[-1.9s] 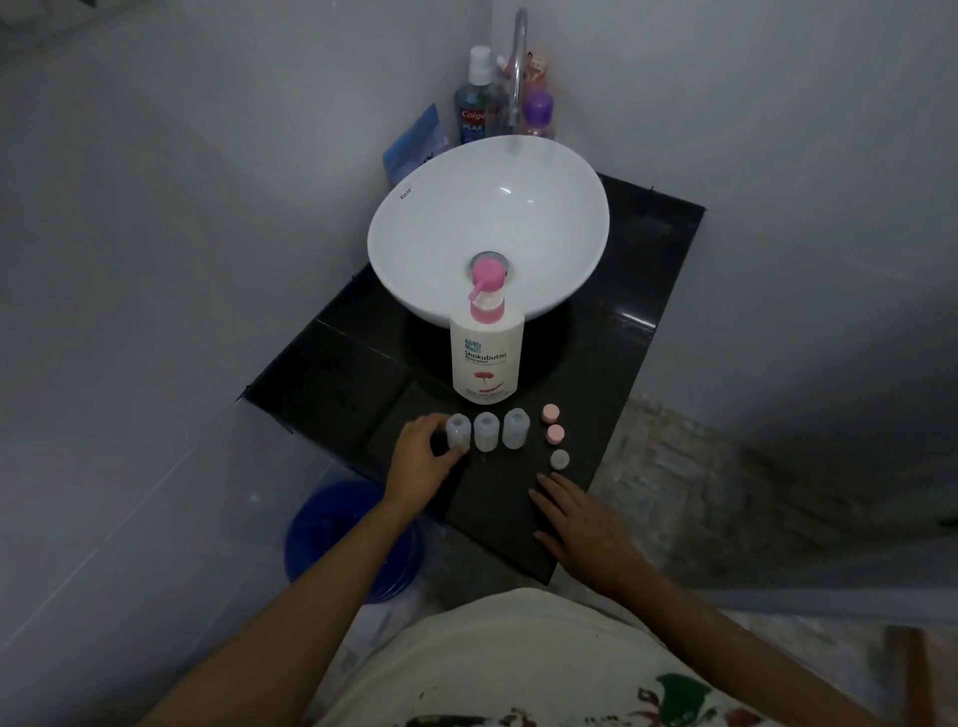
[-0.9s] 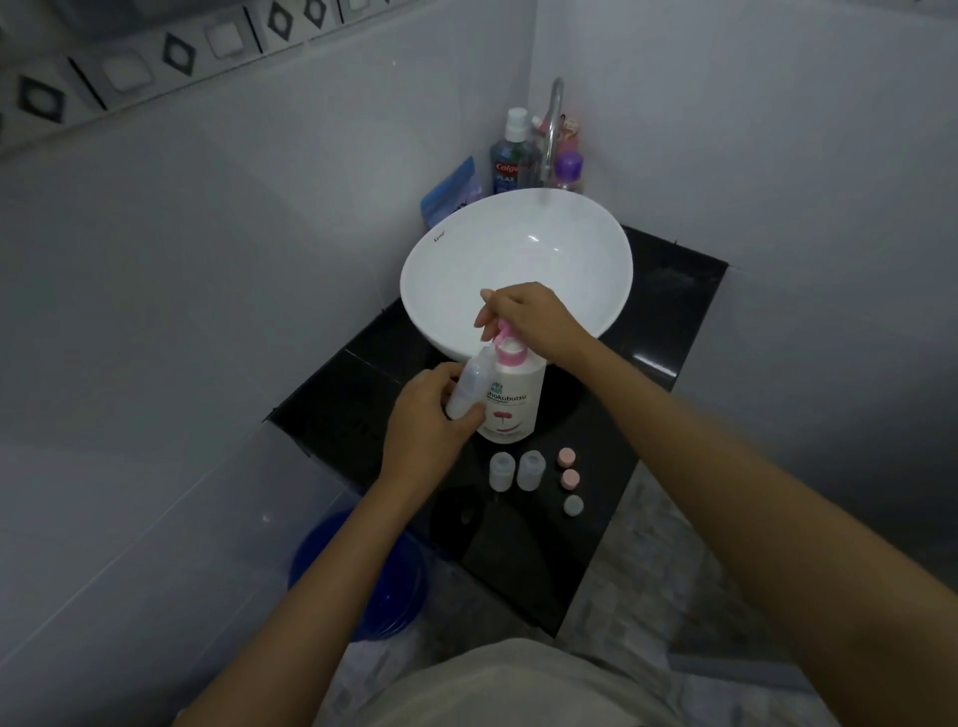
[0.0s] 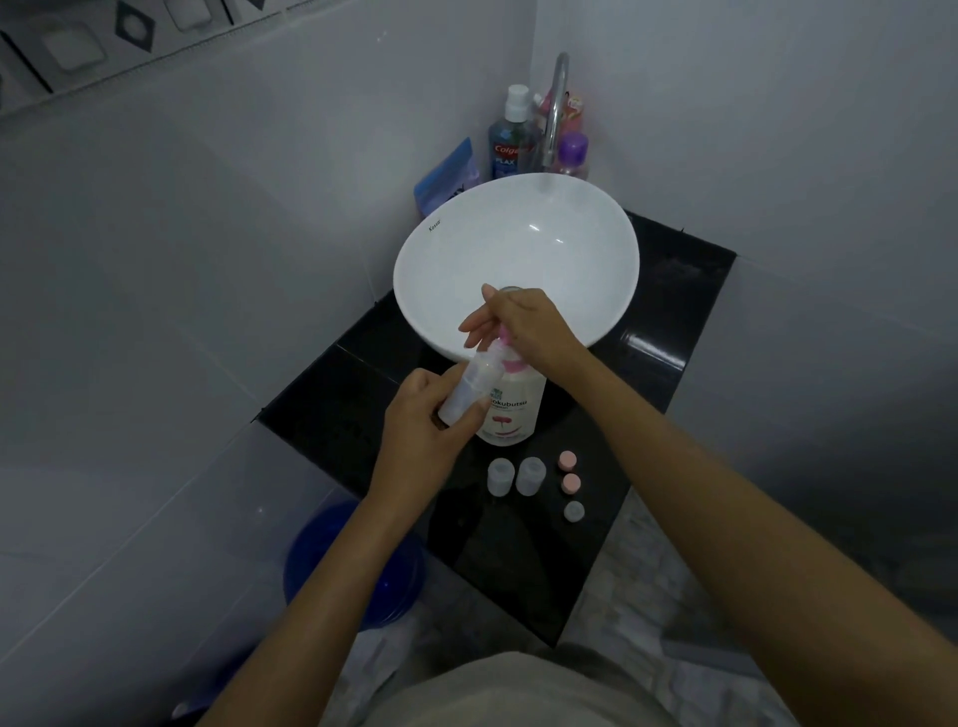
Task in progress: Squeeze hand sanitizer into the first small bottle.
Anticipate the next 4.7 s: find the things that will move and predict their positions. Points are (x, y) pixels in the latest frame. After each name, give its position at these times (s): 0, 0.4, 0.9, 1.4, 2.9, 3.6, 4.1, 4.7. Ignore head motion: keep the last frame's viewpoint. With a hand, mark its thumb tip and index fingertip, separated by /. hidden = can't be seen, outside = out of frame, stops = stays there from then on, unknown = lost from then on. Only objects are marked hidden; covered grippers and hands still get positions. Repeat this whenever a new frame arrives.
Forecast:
left hand: (482, 396)/(472, 353) (474, 390)/(467, 348) (472, 396)/(461, 351) (470, 395)/(459, 352) (467, 391)/(455, 345) stops

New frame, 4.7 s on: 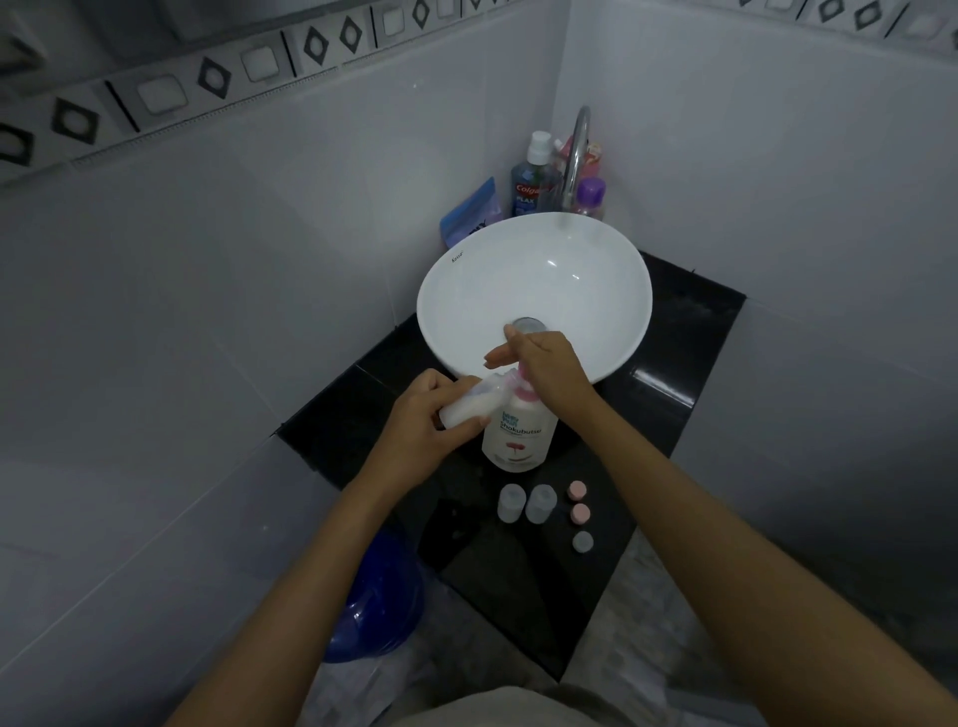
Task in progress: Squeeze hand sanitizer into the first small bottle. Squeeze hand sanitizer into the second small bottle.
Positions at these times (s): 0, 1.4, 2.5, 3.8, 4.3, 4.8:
small clear plastic bottle: (477, 402) (479, 400) (472, 503) stops
small clear plastic bottle: (510, 504) (510, 504) (510, 504) (479, 404) stops
left hand: (484, 414)/(482, 367) (484, 414)/(486, 371) (476, 520)/(479, 492) (498, 412)/(490, 374) (502, 394)/(488, 363) (502, 402)/(492, 373)

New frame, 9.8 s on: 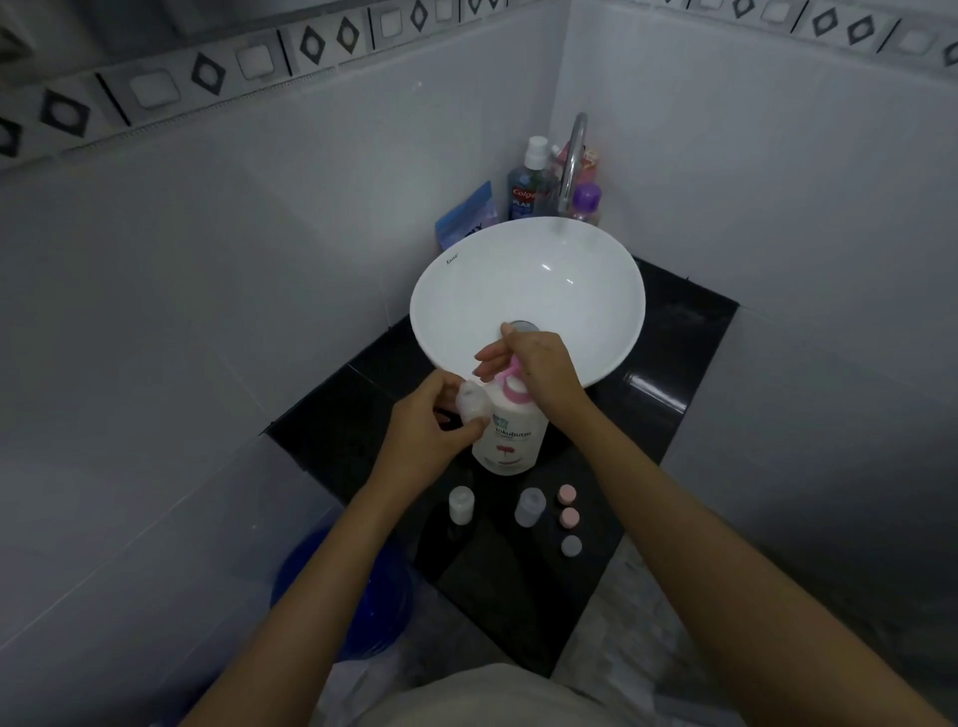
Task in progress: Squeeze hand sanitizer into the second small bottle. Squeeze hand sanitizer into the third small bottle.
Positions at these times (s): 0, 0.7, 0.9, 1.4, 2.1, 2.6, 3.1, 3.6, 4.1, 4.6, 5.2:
small clear plastic bottle: (473, 403) (497, 496) (496, 507) stops
small clear plastic bottle: (530, 507) (530, 507) (530, 507) (531, 507) (486, 451) (471, 404) (472, 396) (468, 391) (473, 392) stops
left hand: (487, 420)/(475, 389) (505, 500)/(497, 472) (507, 512)/(498, 487) (538, 515)/(524, 465) (501, 459)/(491, 431) (491, 413)/(479, 378) (491, 406)/(480, 374) (490, 396)/(484, 371) stops
right hand: (503, 326)/(478, 361) (501, 328)/(478, 364) (500, 329)/(477, 364) (499, 330)/(478, 363) (504, 319)/(481, 336) (499, 329)/(481, 356) (506, 321)/(481, 359) (495, 321)/(472, 358) (492, 328)/(475, 362) (493, 332)/(473, 369) (492, 327)/(472, 361)

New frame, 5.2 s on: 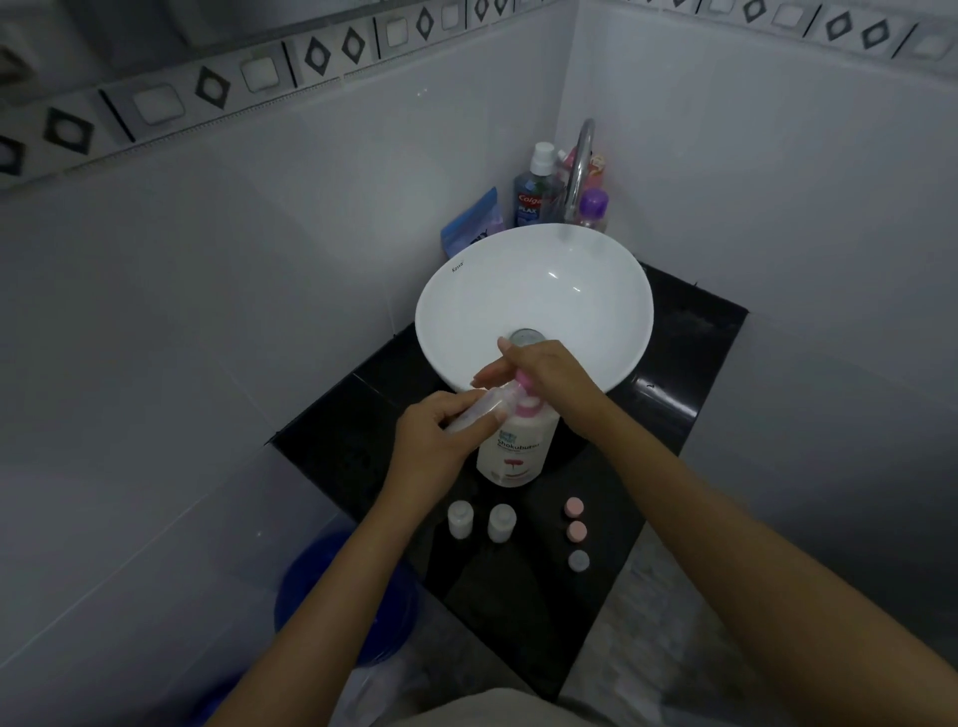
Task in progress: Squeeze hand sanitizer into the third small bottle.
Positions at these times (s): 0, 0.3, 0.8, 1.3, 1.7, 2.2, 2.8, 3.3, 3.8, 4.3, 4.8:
small clear plastic bottle: (484, 408) (483, 414) (485, 407) (484, 406) (483, 413) (482, 419) (479, 425) (472, 429) (474, 430) (469, 443) (478, 499)
left hand: (502, 409)/(495, 387) (502, 413)/(496, 392) (499, 407)/(494, 385) (499, 407)/(495, 384) (501, 412)/(496, 387) (500, 419)/(498, 396) (501, 425)/(493, 395) (490, 433)/(480, 397) (493, 431)/(482, 399) (486, 444)/(484, 413) (487, 508)/(489, 470)
right hand: (499, 340)/(478, 374) (508, 347)/(483, 382) (508, 340)/(480, 374) (501, 338)/(478, 374) (499, 348)/(482, 382) (502, 353)/(483, 391) (499, 342)/(478, 366) (499, 341)/(483, 365) (495, 339)/(485, 359) (531, 335)/(517, 353) (578, 472)/(590, 474)

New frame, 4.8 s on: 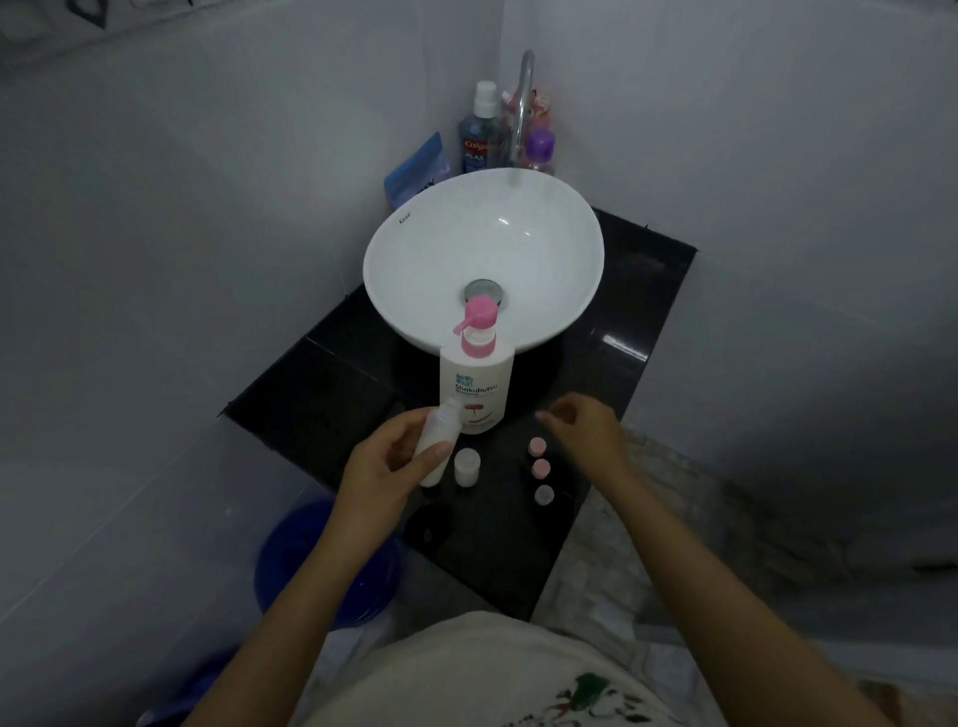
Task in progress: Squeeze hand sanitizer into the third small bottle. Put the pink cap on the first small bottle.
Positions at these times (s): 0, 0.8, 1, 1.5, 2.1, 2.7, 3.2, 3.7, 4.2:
small clear plastic bottle: (436, 438) (435, 464) (449, 461) (464, 469) (463, 471) (473, 479) (472, 486) (470, 491) (474, 506)
small pink cap: (537, 447) (526, 423) (521, 413) (515, 447) (518, 451) (529, 463) (529, 471) (526, 477) (527, 488)
left hand: (445, 446)/(445, 409) (448, 463)/(448, 429) (460, 462)/(458, 432) (477, 469)/(485, 440) (479, 470)/(491, 440) (488, 478)/(500, 448) (489, 484)/(502, 454) (488, 488)/(500, 458) (488, 503)/(495, 473)
right hand: (538, 411)/(550, 413) (523, 421)/(524, 415) (520, 419)/(518, 398) (521, 458)/(512, 428) (524, 448)/(518, 443) (533, 442)/(524, 441) (526, 458)/(524, 467) (527, 475)/(517, 458) (526, 488)/(515, 480)

